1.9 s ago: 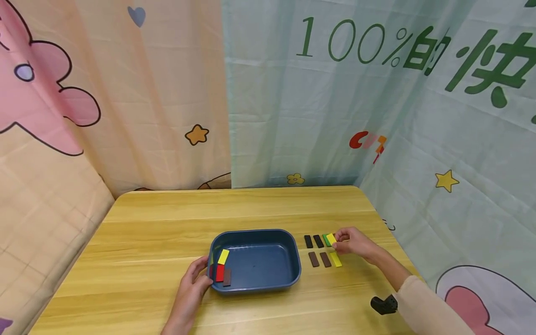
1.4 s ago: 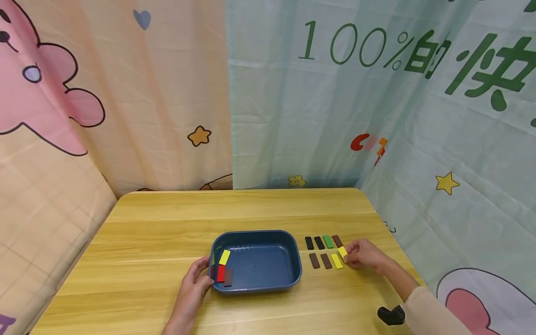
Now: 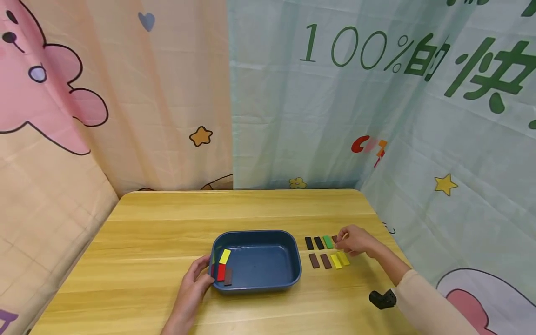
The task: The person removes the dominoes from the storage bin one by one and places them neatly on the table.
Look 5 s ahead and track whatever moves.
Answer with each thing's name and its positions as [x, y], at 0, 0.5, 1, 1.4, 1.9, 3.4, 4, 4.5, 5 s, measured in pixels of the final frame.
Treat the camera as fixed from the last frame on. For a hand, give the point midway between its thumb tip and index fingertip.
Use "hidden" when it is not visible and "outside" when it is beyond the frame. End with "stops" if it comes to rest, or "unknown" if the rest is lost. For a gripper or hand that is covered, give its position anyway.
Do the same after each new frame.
brown domino: [229, 276] [229, 276] [229, 276] [229, 276] [229, 276] [230, 278] [230, 277] [230, 271] [228, 250]
right hand: [336, 247] [307, 238] [283, 235] [263, 240] [245, 246] [225, 280] [229, 278] [231, 270] [228, 254]

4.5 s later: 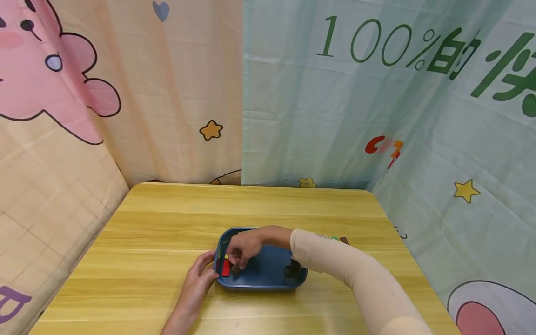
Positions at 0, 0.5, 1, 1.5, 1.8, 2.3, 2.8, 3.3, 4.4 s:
brown domino: [235, 269] [234, 248] [248, 236] [260, 234] [272, 231] [290, 234] [313, 248] [325, 277] [325, 280]
right hand: [236, 268] [234, 252] [245, 240] [257, 236] [269, 234] [289, 235] [313, 248] [323, 276] [326, 287]

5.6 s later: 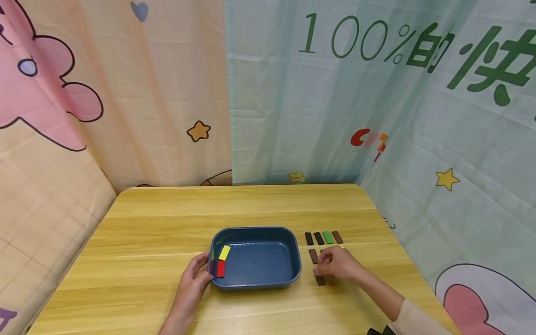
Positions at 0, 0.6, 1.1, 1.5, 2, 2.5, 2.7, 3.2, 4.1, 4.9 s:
right hand: [317, 271] [308, 258] [296, 253] [281, 248] [264, 245] [243, 249] [234, 250] [224, 259] [224, 263] [222, 253]

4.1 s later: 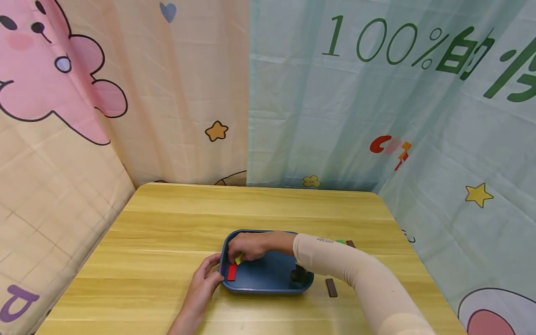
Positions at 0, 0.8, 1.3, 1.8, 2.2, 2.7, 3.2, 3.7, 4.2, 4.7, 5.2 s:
yellow domino: [240, 259] [241, 254] [240, 244] [250, 241] [270, 240] [293, 245] [311, 250] [328, 257] [339, 269] [349, 282] [346, 292]
right hand: [235, 264] [233, 255] [234, 242] [244, 238] [263, 235] [288, 238] [307, 244] [323, 252] [336, 262] [345, 276] [342, 287]

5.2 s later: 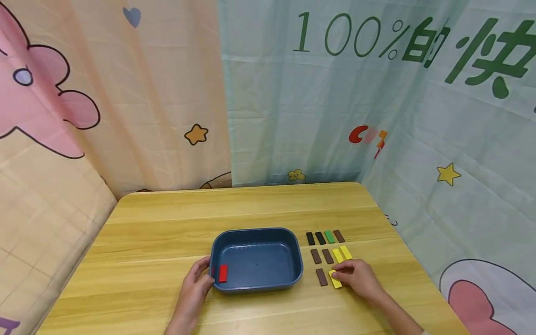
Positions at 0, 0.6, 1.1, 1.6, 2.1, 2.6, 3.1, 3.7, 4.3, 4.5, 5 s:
red domino: [223, 274] [223, 274] [223, 274] [223, 274] [223, 274] [223, 274] [223, 274] [222, 275] [225, 274] [227, 270] [231, 260]
right hand: [331, 275] [332, 274] [328, 263] [311, 253] [292, 240] [270, 243] [239, 249] [221, 272] [223, 275] [225, 272] [231, 262]

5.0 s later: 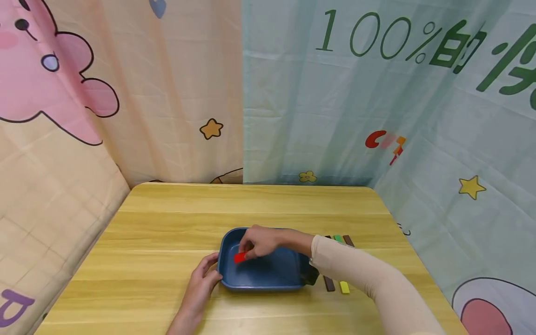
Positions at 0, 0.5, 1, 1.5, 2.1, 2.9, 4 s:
red domino: [240, 258] [242, 257] [254, 247] [274, 243] [294, 239] [323, 249] [356, 281]
right hand: [240, 260] [241, 260] [252, 250] [271, 244] [293, 241] [323, 252] [355, 287]

